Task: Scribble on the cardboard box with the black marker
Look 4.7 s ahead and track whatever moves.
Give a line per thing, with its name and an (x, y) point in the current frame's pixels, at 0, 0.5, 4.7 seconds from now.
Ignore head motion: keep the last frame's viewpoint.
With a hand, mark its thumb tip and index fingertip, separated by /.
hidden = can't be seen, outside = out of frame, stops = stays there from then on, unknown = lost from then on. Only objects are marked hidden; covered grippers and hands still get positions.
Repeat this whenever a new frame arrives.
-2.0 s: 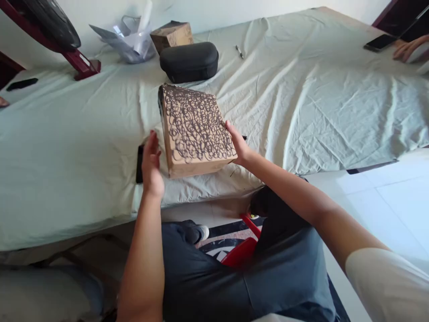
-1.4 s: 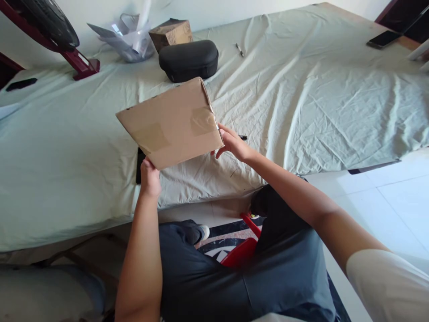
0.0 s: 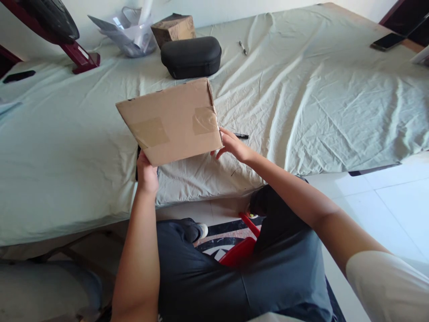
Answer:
scribbled cardboard box: (172, 121) (192, 121) (175, 122)
left hand: (138, 153)/(159, 142) (125, 150)/(159, 134) (148, 143)/(167, 142)

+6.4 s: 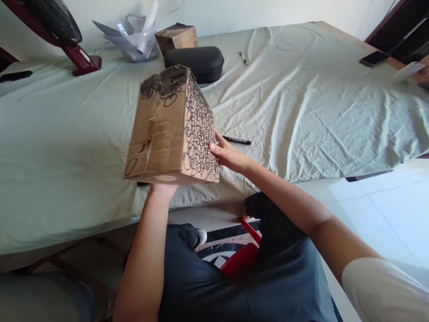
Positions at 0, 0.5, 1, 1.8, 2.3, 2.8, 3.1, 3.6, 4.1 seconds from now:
scribbled cardboard box: (172, 127) (180, 124) (188, 127) (184, 127) (193, 147) (197, 150) (198, 151) (183, 148) (181, 145)
black marker: (237, 140) (237, 140) (237, 140) (237, 140) (237, 140) (237, 140) (237, 140) (228, 139) (227, 138)
right hand: (205, 146)/(204, 128) (206, 147)/(207, 118) (203, 154)/(209, 116) (203, 156)/(207, 122) (223, 119)/(215, 125) unknown

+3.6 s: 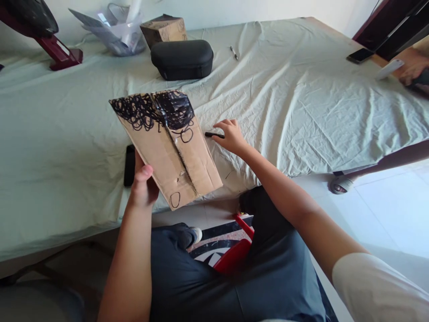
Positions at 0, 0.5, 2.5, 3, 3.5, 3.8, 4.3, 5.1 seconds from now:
scribbled cardboard box: (168, 146) (167, 143) (193, 135) (193, 136) (182, 130) (155, 133) (141, 133) (143, 137)
black marker: (219, 136) (218, 135) (212, 115) (207, 112) (257, 86) (236, 125) (226, 137) (221, 135)
left hand: (152, 163)/(152, 137) (152, 154)/(156, 138) (192, 150)/(176, 114) (192, 152)/(175, 117) (166, 149)/(155, 121) (141, 153)/(138, 131) (129, 156)/(132, 136) (127, 156)/(132, 138)
right hand: (212, 137)/(210, 128) (216, 136)/(210, 135) (194, 105)/(184, 109) (182, 99)/(189, 113) (241, 87)/(243, 73) (232, 121)/(233, 118) (230, 140)/(222, 137) (209, 135)/(207, 132)

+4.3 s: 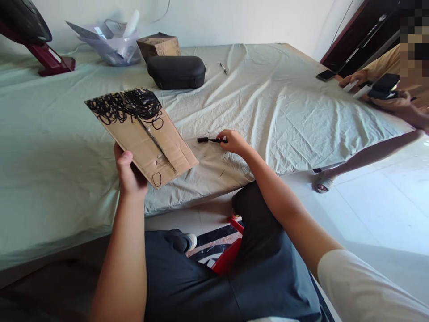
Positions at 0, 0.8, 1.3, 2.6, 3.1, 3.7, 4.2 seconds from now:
right hand: (223, 143)/(215, 141) (203, 139)/(201, 136) (207, 136)/(204, 133) (210, 137)/(206, 133) (209, 141)/(205, 136) (203, 141)/(201, 138) (205, 139)/(203, 137)

